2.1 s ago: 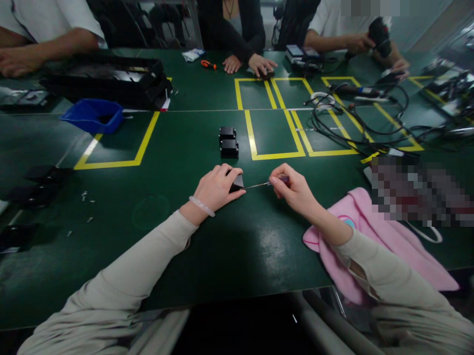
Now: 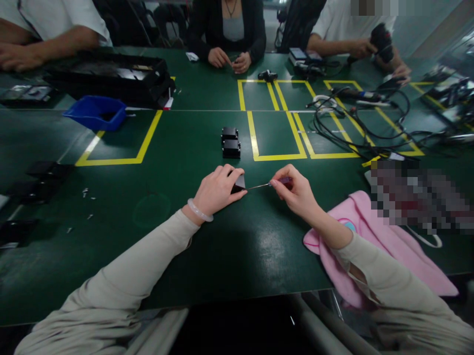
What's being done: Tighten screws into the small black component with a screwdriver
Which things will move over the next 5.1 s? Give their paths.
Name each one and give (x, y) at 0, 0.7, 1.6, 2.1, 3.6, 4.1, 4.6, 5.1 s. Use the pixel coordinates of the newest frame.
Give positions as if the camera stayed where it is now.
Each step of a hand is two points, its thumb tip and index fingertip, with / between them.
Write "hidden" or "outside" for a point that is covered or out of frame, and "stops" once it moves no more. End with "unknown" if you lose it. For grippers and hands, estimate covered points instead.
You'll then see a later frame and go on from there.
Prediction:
left hand: (244, 190)/(242, 174) (244, 190)/(241, 174) (245, 192)/(241, 156) (245, 193)/(238, 150) (245, 191)/(244, 175) (245, 192)/(243, 172) (245, 192)/(245, 168) (245, 192)/(246, 175)

